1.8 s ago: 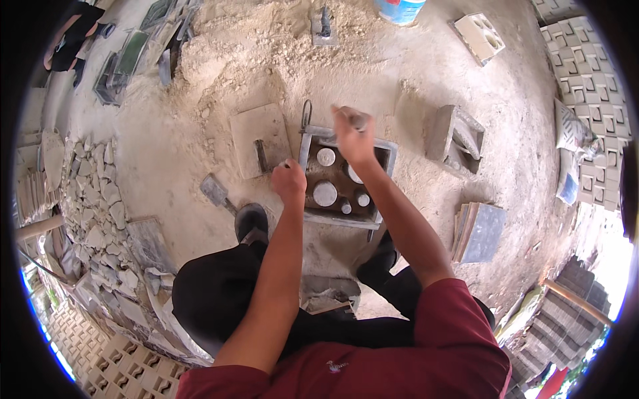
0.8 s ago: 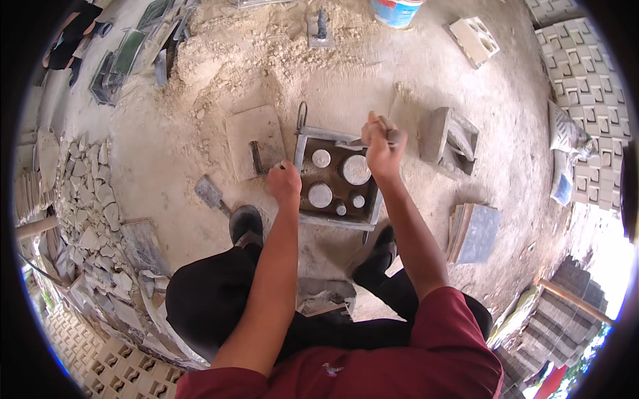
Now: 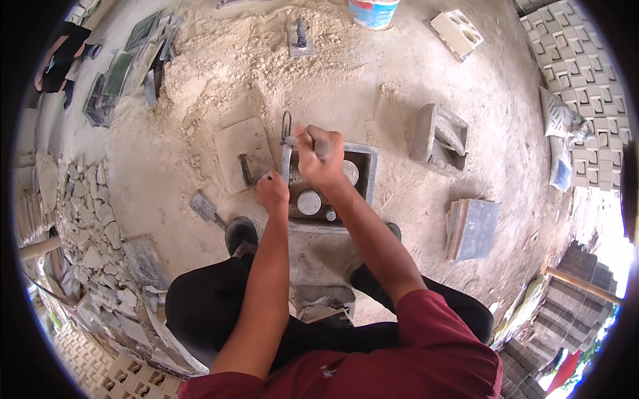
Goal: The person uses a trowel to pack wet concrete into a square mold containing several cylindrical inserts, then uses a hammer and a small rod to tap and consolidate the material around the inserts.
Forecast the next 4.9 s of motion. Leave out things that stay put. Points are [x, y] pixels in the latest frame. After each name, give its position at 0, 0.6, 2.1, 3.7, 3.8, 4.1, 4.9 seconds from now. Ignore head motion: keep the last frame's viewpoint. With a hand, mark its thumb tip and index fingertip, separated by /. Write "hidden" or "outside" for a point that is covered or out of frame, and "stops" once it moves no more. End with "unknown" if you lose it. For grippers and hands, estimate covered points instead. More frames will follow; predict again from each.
T-shaped metal tamping hammer: [303, 143] [352, 148] [386, 153] [351, 149] [349, 147] [330, 140] [294, 158]
right hand: [299, 132]/[308, 148] [349, 124]/[356, 147] [383, 138]/[387, 159] [348, 131]/[357, 150] [346, 127]/[354, 147] [328, 124]/[335, 142] [288, 134]/[299, 147]

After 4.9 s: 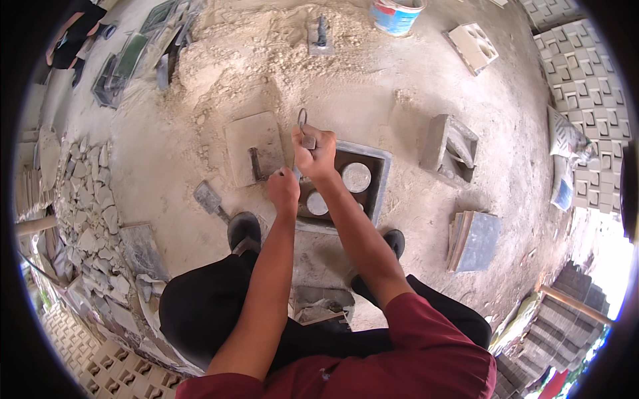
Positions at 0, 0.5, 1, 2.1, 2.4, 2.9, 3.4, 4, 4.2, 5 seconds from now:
T-shaped metal tamping hammer: [305, 157] [338, 148] [361, 156] [385, 181] [379, 194] [393, 174] [394, 169] [394, 171] [388, 167] [378, 160]
right hand: [301, 131]/[311, 146] [335, 126]/[340, 145] [364, 135]/[366, 154] [404, 179]/[392, 194] [390, 195]/[377, 206] [411, 160]/[396, 171] [407, 150]/[393, 167] [415, 150]/[397, 165] [399, 146]/[386, 165] [382, 150]/[387, 166]

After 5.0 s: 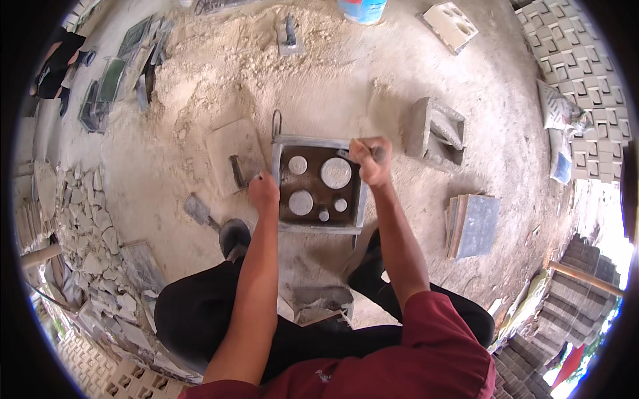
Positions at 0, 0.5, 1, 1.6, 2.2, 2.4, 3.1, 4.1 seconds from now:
T-shaped metal tamping hammer: [356, 154] [361, 147] [362, 164] [370, 167] [367, 187] [370, 201] [365, 224] [371, 201]
right hand: [359, 142]/[367, 159] [357, 140]/[370, 150] [367, 150]/[366, 171] [379, 145]/[374, 165] [370, 160]/[364, 178] [378, 180]/[370, 195] [375, 204]/[365, 222] [389, 177]/[378, 199]

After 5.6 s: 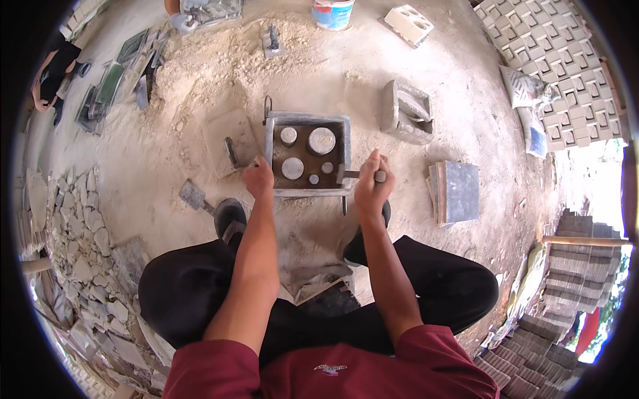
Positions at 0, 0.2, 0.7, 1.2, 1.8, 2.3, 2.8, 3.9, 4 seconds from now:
T-shaped metal tamping hammer: [356, 175] [356, 175] [356, 176] [353, 173] [353, 136] [356, 120] [361, 127] [355, 166] [356, 171]
right hand: [375, 155]/[366, 170] [368, 155]/[361, 171] [366, 157]/[359, 174] [364, 151]/[358, 164] [360, 105]/[360, 119] [359, 99]/[359, 112] [366, 104]/[359, 124] [367, 145]/[358, 162] [362, 153]/[356, 168]

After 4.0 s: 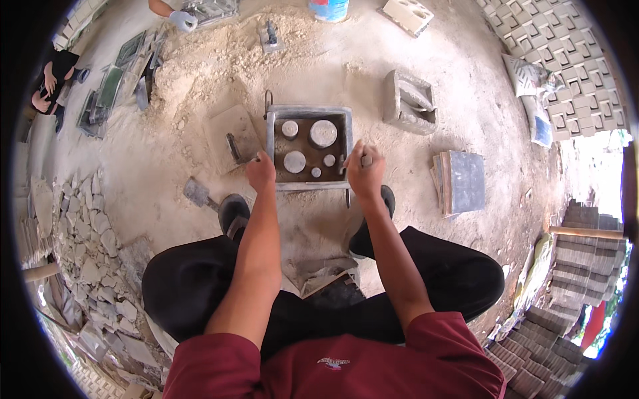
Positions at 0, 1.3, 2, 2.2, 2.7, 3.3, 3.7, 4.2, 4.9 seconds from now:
T-shaped metal tamping hammer: [350, 163] [353, 134] [345, 118] [349, 130] [347, 153] [342, 131] [349, 110] [347, 142] [349, 165]
right hand: [355, 144]/[350, 159] [359, 102]/[354, 121] [352, 95]/[348, 112] [358, 110]/[352, 130] [363, 126]/[357, 143] [354, 101]/[350, 118] [354, 82]/[348, 99] [352, 120]/[349, 141] [356, 142]/[352, 160]

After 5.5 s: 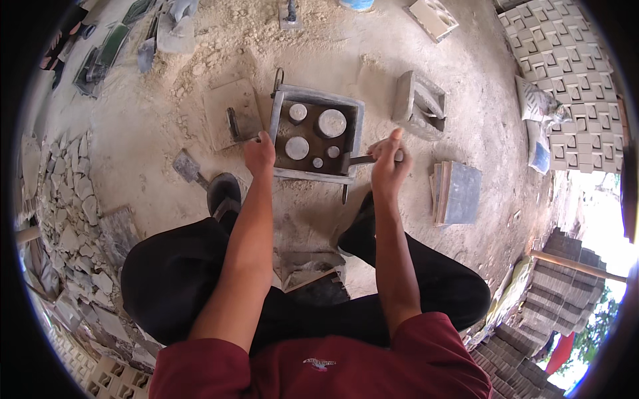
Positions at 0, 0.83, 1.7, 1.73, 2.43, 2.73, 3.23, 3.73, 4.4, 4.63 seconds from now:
T-shaped metal tamping hammer: [365, 160] [359, 164] [331, 163] [331, 169] [317, 164] [324, 164] [292, 148] [285, 171] [290, 161] [306, 157]
left hand: [265, 131]/[265, 142] [264, 134]/[267, 145] [259, 135]/[262, 144] [258, 136]/[260, 145] [262, 135]/[265, 144] [261, 133]/[265, 142] [252, 133]/[262, 141] stops
right hand: [403, 133]/[385, 154] [391, 149]/[374, 169] [357, 161]/[348, 179] [356, 162]/[348, 181] [337, 152]/[333, 175] [351, 147]/[342, 170] [304, 120]/[296, 144] [302, 163]/[299, 185] [299, 168]/[298, 185] [337, 160]/[327, 182]

